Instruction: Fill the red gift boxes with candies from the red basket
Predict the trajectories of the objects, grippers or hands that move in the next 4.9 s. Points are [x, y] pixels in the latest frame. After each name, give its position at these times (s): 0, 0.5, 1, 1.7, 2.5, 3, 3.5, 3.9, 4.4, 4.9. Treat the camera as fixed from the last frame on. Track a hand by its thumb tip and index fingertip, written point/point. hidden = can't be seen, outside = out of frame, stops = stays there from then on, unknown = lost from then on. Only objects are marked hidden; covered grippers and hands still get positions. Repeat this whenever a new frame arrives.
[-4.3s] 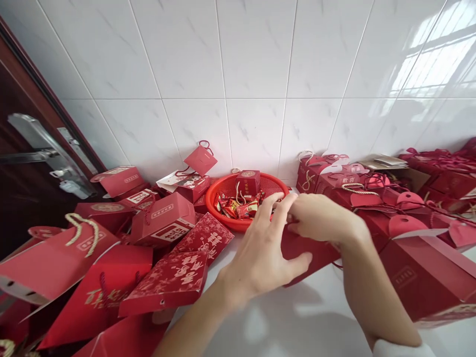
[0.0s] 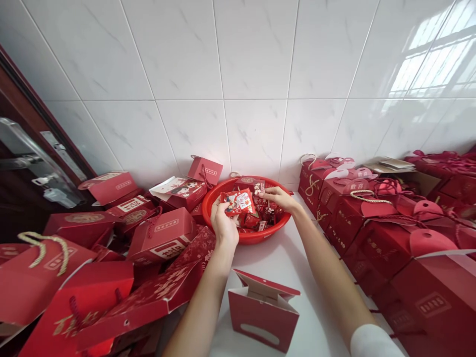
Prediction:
plain red gift box with oval window: [263, 312] [263, 312] [263, 312] [263, 312] [263, 312] [263, 312] [263, 312] [263, 312] [263, 311] [277, 278]
handful of red and orange wrapped candies: [239, 203] [246, 204] [246, 203] [245, 201] [247, 202] [247, 202] [247, 200] [245, 199] [245, 196] [243, 193]
left hand: [229, 202]/[225, 199] [238, 201]/[237, 196] [242, 194]/[237, 196] [241, 195]/[236, 196] [244, 197]/[240, 197] [244, 197]/[239, 198] [244, 198]/[239, 197] [240, 196]/[236, 197] [240, 192]/[236, 190] [237, 190]/[231, 186]
right hand: [256, 196]/[258, 201] [260, 187]/[254, 184] [263, 198]/[254, 194] [275, 198]/[269, 192] [263, 231]/[255, 225] [257, 233]/[253, 234] [254, 229]/[250, 228] [260, 208]/[266, 213] [279, 296]/[291, 314] [280, 242]/[277, 240]

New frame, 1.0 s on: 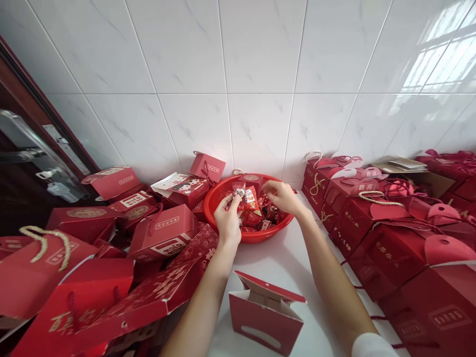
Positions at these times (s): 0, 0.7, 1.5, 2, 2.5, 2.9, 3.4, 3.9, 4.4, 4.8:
plain red gift box with oval window: [266, 315] [266, 315] [266, 315] [266, 315] [266, 315] [266, 315] [264, 314] [279, 280] [279, 253] [280, 255]
handful of red and orange wrapped candies: [248, 201] [247, 200] [249, 200] [249, 201] [249, 199] [248, 198] [248, 195] [245, 192] [268, 223] [283, 222]
left hand: [244, 192]/[239, 195] [243, 193]/[238, 194] [246, 195]/[242, 196] [246, 196]/[241, 196] [247, 196]/[241, 195] [242, 195]/[237, 195] [242, 191]/[238, 189] [239, 190]/[233, 184] [272, 221]/[277, 212] [281, 228]/[287, 223]
right hand: [266, 196]/[256, 192] [278, 196]/[272, 191] [265, 231]/[256, 224] [259, 232]/[254, 233] [255, 228]/[252, 227] [263, 207]/[269, 213] [282, 304]/[295, 324] [283, 243]/[280, 242] [278, 225]/[271, 221] [288, 227]/[277, 221]

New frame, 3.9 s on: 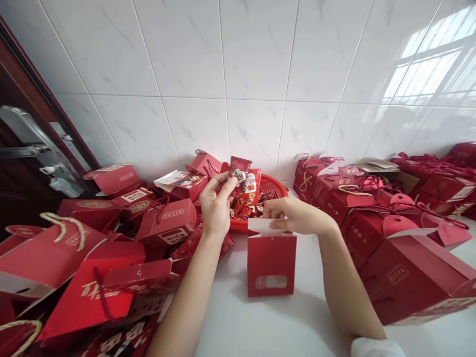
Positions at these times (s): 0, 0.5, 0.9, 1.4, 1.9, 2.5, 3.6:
plain red gift box with oval window: [271, 260] [272, 239] [273, 240] [271, 239] [269, 235] stops
handful of red and orange wrapped candies: [244, 180] [263, 205] [274, 207] [270, 206] [269, 204] [272, 207] hidden
left hand: [239, 178]/[234, 175] [266, 203]/[269, 196] [273, 212]/[278, 208] [268, 209]/[271, 212] [264, 206]/[267, 209] [268, 214]/[273, 215] [262, 218]/[270, 211]
right hand: [274, 225]/[272, 223] [271, 210]/[265, 209] [278, 212]/[270, 209] [280, 210]/[276, 203] [280, 209]/[291, 210] [294, 216]/[302, 217] [287, 224]/[283, 205]

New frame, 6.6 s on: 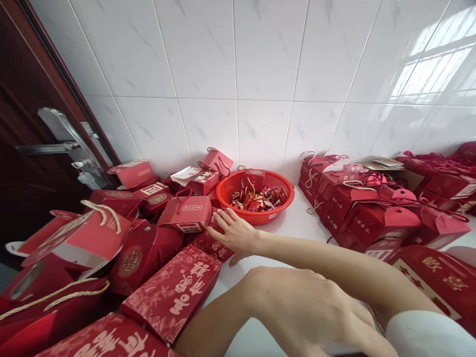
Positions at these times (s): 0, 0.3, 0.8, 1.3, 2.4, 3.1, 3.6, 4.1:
small red floral gift box with gold characters: [214, 241] [216, 240] [272, 231] [287, 242] [269, 243] [268, 243] [266, 243] [264, 241]
large red double-happiness gift box: [435, 285] [435, 285] [435, 285] [435, 285] [417, 262] [433, 286] [405, 263] [416, 262]
left hand: outside outside/[389, 345] [293, 216]/[298, 207] [271, 212]/[272, 215] [273, 215]/[273, 222] [273, 218]/[271, 222] [270, 216]/[270, 222] [268, 215]/[268, 219]
right hand: [230, 261]/[207, 228] [225, 248]/[208, 222] [274, 251]/[278, 209] [314, 280]/[339, 253] [377, 275]/[446, 276] [428, 313]/[430, 297] [391, 293]/[448, 274] [386, 277]/[455, 278]

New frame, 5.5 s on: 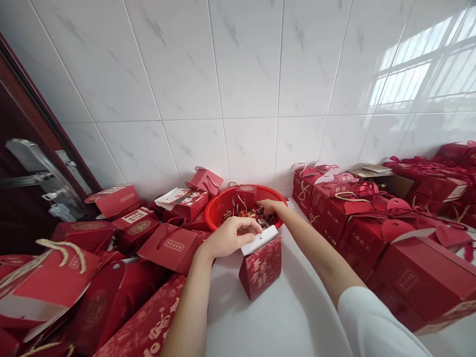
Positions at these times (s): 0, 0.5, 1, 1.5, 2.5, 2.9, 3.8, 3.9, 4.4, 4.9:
handful of red and white wrapped candies: hidden [248, 202] [241, 202] [243, 202] [235, 207] [244, 212] [240, 206] [240, 206] [243, 207] [247, 201]
left hand: [257, 237]/[262, 239] [252, 208]/[244, 198] [236, 198]/[236, 200] [239, 201]/[238, 199] [235, 200]/[236, 201] [245, 204]/[248, 204] [241, 201]/[240, 199] [241, 201]/[241, 199] [242, 201]/[245, 199] [256, 206]/[248, 186]
right hand: [266, 215]/[254, 207] [251, 203]/[252, 203] [256, 200]/[261, 196] [252, 204]/[256, 198] [266, 206]/[261, 204] unknown

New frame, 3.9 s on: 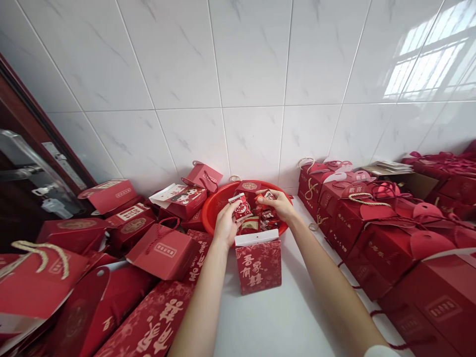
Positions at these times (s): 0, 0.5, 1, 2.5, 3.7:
dark red patterned wrapped candy: [269, 197] [264, 199] [272, 200] [263, 236] [261, 236]
left hand: [241, 201]/[241, 199] [243, 201]/[245, 198] [257, 209]/[249, 185] [252, 264]/[264, 244] [250, 264]/[262, 245]
right hand: [257, 200]/[256, 193] [255, 198]/[256, 195] [257, 203]/[257, 198] [266, 241]/[262, 233] [255, 239]/[257, 235]

